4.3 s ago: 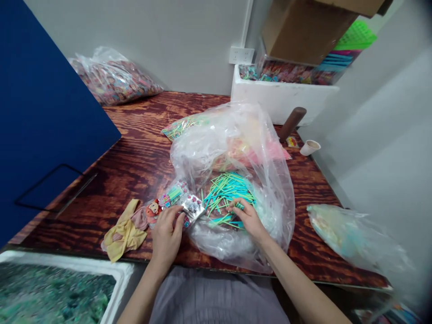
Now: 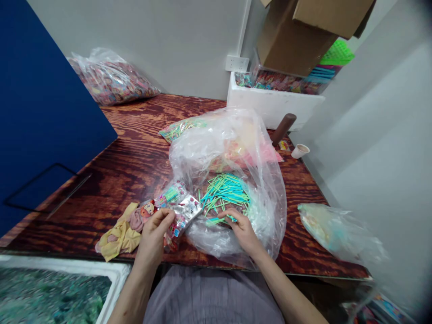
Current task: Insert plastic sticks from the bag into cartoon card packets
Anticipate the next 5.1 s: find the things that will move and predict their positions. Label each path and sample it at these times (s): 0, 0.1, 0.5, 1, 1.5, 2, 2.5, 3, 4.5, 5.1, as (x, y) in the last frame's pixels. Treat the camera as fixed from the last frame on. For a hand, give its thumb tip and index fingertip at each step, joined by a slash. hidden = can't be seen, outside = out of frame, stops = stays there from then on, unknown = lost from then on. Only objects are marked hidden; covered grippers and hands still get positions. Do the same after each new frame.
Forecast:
cartoon card packet: (174, 221) (177, 224) (182, 233) (194, 234) (194, 240) (196, 242) (186, 239) (164, 235) (169, 199) (169, 199)
bunch of blue and green sticks: (231, 219) (231, 218) (231, 218) (224, 203) (214, 205) (209, 214) (199, 227) (176, 228) (174, 195) (174, 195)
bunch of blue and green sticks: hidden hidden hidden hidden hidden hidden hidden hidden (238, 189) (244, 202)
left hand: (174, 214)/(173, 217) (175, 213)/(174, 222) (185, 215)/(184, 216) (195, 223)/(198, 222) (195, 228)/(199, 226) (199, 228)/(201, 224) (195, 223)/(197, 218) (178, 220)/(179, 219) unknown
right hand: (225, 217)/(217, 217) (224, 217)/(218, 217) (225, 217)/(219, 217) (229, 194)/(227, 194) (219, 193)/(218, 194) (204, 211)/(202, 211) (206, 216)/(199, 219) (199, 227)/(191, 211) (238, 192)/(238, 195) (239, 204)/(238, 205)

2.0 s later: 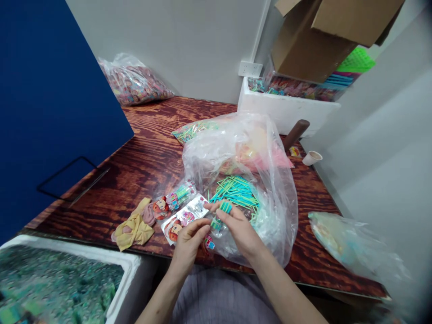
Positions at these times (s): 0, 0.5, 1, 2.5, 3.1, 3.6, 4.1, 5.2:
cartoon card packet: (211, 238) (207, 232) (184, 228) (175, 199) stops
cartoon card packet: (185, 219) (185, 219) (185, 219) (185, 219) (185, 219) (185, 219) (185, 219) (198, 208)
bunch of blue and green sticks: (222, 212) (212, 224) (190, 223) (183, 194) stops
bunch of blue and green sticks: hidden hidden hidden (247, 192) (254, 205) (254, 209) hidden (244, 215)
left hand: (210, 226)/(211, 222) (207, 221)/(208, 216) (191, 216)/(192, 215) unknown
right hand: (218, 210)/(215, 209) (220, 214)/(213, 216) (213, 224)/(206, 208) (247, 195)/(247, 198) (248, 207)/(247, 207) (250, 209)/(245, 211) (243, 212)/(235, 213) (239, 214)/(235, 215)

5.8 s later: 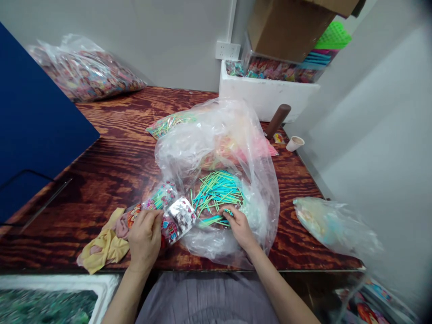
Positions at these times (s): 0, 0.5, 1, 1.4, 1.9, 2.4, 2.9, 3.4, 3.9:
cartoon card packet: (167, 225) (163, 230) (167, 227) (172, 227) (175, 232) (189, 237) (191, 245) (192, 241) (181, 236)
bunch of blue and green sticks: (228, 212) (228, 213) (229, 213) (229, 213) (230, 210) (231, 187) (208, 199) (205, 207) (189, 223)
left hand: (162, 214)/(165, 213) (158, 215)/(160, 215) (162, 215)/(167, 211) (172, 216)/(176, 212) (176, 221)/(182, 217) (188, 224)/(196, 222) (193, 228)/(200, 224) (190, 226)/(195, 225) (181, 227)/(184, 221)
right hand: (223, 212)/(220, 213) (223, 212)/(220, 213) (223, 212)/(219, 212) (223, 212)/(220, 212) (224, 210)/(221, 210) (228, 190)/(228, 194) (206, 186)/(204, 189) (193, 206)/(192, 209) (185, 226)/(177, 220)

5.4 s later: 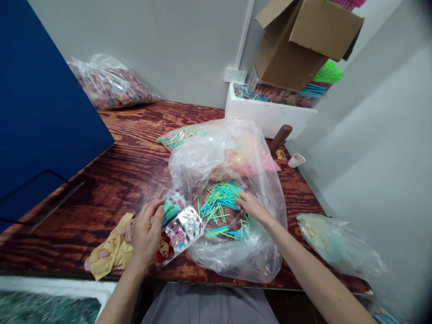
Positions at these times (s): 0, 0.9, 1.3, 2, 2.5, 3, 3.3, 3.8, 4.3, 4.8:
cartoon card packet: (165, 214) (155, 218) stops
cartoon card packet: (178, 237) (178, 237) (178, 237) (185, 227) (183, 232) (178, 241) (180, 239) (180, 246) stops
bunch of blue and green sticks: hidden (235, 206) (235, 217) (233, 221) (234, 223) (234, 225) (235, 224) (236, 221) (237, 220) (240, 203)
left hand: (163, 208)/(166, 203) (209, 210)/(210, 202) (187, 231)/(187, 219) (184, 225)/(180, 225) (177, 222)/(176, 223) (168, 216)/(168, 212) (174, 220)/(174, 217) (178, 223)/(173, 224) (173, 226)/(171, 220) (182, 223)/(177, 230)
right hand: (235, 199)/(239, 204) (231, 210)/(228, 210) (230, 218)/(227, 221) (230, 221)/(225, 225) (234, 226)/(226, 223) (233, 227)/(224, 225) (230, 224)/(224, 225) (230, 222)/(226, 221) (232, 220)/(228, 220) (238, 207)/(240, 212)

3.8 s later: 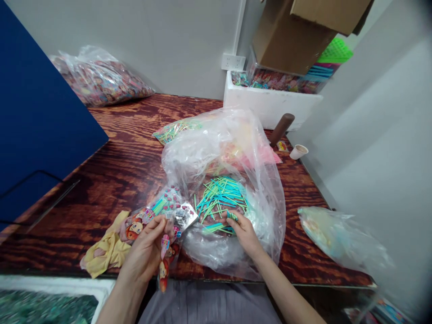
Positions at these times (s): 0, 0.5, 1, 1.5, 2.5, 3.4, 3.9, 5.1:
cartoon card packet: (168, 247) (173, 244) (167, 243) (173, 255) (187, 256) (181, 253) (182, 252) (151, 217)
bunch of blue and green sticks: (232, 217) (233, 216) (236, 198) (234, 205) (202, 209) (188, 241) (185, 245) (161, 208)
left hand: (169, 222)/(165, 222) (165, 224)/(164, 218) (172, 222)/(169, 229) (178, 228)/(175, 227) (190, 235)/(193, 241) (183, 237)/(186, 233) (181, 238)/(186, 233) (213, 257)/(220, 252)
right hand: (226, 218)/(222, 217) (227, 216)/(224, 216) (235, 202)/(237, 207) (228, 206)/(230, 211) (201, 198)/(203, 199) (191, 230)/(186, 230) (182, 238)/(177, 241) (244, 230)/(240, 235)

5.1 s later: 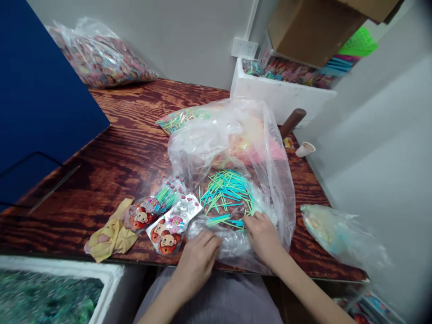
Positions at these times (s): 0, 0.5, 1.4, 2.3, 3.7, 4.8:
left hand: (218, 248)/(225, 244) (213, 247)/(217, 253) (212, 246)/(216, 251) (225, 254)/(227, 260) (225, 250)/(228, 255) (181, 216)/(173, 207)
right hand: (249, 223)/(244, 228) (257, 218)/(254, 218) (257, 215)/(255, 214) (243, 227)/(239, 220) (236, 209)/(232, 206) (235, 205)/(231, 204)

